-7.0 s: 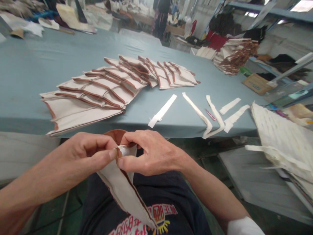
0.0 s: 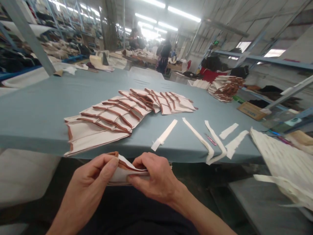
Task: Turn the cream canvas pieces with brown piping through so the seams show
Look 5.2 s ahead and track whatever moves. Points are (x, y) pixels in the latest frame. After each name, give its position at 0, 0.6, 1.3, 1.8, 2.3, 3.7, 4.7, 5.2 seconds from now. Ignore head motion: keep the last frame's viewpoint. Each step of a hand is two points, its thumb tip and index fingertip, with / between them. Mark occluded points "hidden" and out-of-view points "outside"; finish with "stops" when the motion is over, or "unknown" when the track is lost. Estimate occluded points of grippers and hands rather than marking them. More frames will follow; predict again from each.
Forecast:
cream canvas piece with brown piping: (125, 172) (131, 185) (143, 180) (155, 179) (155, 179) (161, 168) (158, 169) (160, 172)
long cream tape strip: (165, 134) (165, 134) (165, 134) (165, 134) (165, 134) (169, 130) (168, 131) (170, 130)
short frayed white fabric strip: (157, 144) (157, 144) (157, 144) (157, 144) (156, 145) (162, 139) (160, 140) (168, 136)
left hand: (121, 159)/(122, 171) (127, 170)/(126, 185) (144, 166)/(138, 174) (151, 162)/(149, 171) (150, 156)/(148, 161) (162, 141)/(158, 147) (159, 143)/(156, 145) (161, 143)/(158, 144)
right hand: (127, 179)/(134, 172) (135, 192)/(140, 192) (142, 188)/(147, 187) (157, 151)/(157, 142) (154, 149)/(156, 146) (165, 140)/(162, 145) (163, 140)/(163, 143) (172, 133)/(171, 138)

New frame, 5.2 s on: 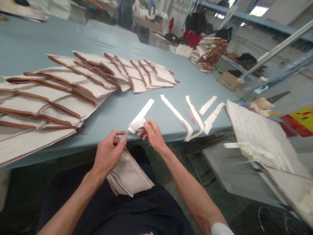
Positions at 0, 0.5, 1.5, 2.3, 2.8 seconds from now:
cream canvas piece with brown piping: (128, 174) (130, 165) (116, 180) (135, 168) (116, 196)
short frayed white fabric strip: (137, 125) (136, 128) (135, 133) (148, 126) (128, 128)
left hand: (127, 136)/(126, 137) (138, 132)/(136, 131) (123, 140)/(118, 143) (139, 129)/(137, 128) (125, 141)/(125, 134)
right hand: (142, 121)/(143, 126) (141, 118)/(141, 122) (141, 119)/(137, 123) (146, 113)/(143, 117) (132, 117)/(127, 120)

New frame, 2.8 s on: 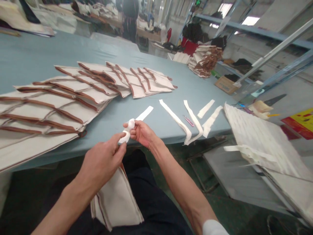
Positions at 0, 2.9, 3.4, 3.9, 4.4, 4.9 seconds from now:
cream canvas piece with brown piping: (115, 199) (117, 177) (117, 190) (102, 230) (103, 223) (106, 214)
long cream tape strip: (140, 117) (137, 122) (126, 133) (111, 153) (121, 149) (125, 147)
short frayed white fabric strip: (127, 132) hidden (140, 122) (95, 169) (109, 158) (125, 163)
left hand: (124, 144)/(125, 138) (126, 139)/(126, 132) (121, 147)/(119, 158) (117, 182)/(124, 170) (110, 172)/(120, 167) unknown

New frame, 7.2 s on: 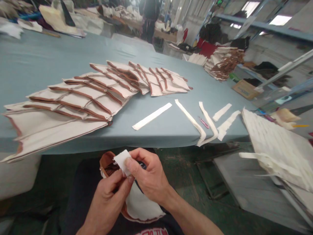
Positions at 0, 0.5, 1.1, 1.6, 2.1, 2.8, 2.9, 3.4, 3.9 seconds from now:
cream canvas piece with brown piping: (134, 199) (131, 203) (110, 192) (112, 194) (115, 188) (116, 195) (115, 194) (113, 196) (111, 195)
short frayed white fabric strip: (124, 162) (118, 164) (119, 174) (131, 178) (133, 171) (128, 179) (128, 179) (127, 180) (124, 176)
left hand: (136, 177)/(135, 185) (134, 180)/(130, 194) (92, 167)/(96, 193) (86, 168)/(107, 183) (109, 184)/(111, 188) (112, 177)/(115, 178) (111, 178)/(115, 178) (112, 181)/(115, 180) (110, 180)/(116, 176)
right hand: (124, 160)/(122, 165) (114, 164)/(116, 168) (112, 171)/(119, 176) (129, 177)/(127, 179) (134, 169)/(131, 172) (120, 177)/(124, 182) (121, 175)/(125, 181) (116, 173)/(121, 181) (116, 170)/(118, 176)

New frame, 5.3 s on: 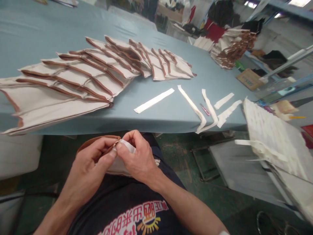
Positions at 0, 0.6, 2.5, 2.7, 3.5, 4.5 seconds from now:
cream canvas piece with brown piping: (116, 164) (111, 165) (127, 179) (127, 183) stops
short frayed white fabric strip: (127, 147) (122, 147) (117, 196) (118, 196) (122, 191) (122, 190)
left hand: (118, 149)/(121, 148) (110, 146)/(112, 146) (109, 175)/(105, 184) (112, 174)/(105, 184) (121, 166)/(110, 177) (114, 166)/(112, 174)
right hand: (116, 145)/(124, 145) (111, 153)/(119, 145) (121, 163)/(113, 171) (118, 163)/(120, 172) (125, 160)/(127, 163) (114, 175)/(127, 163)

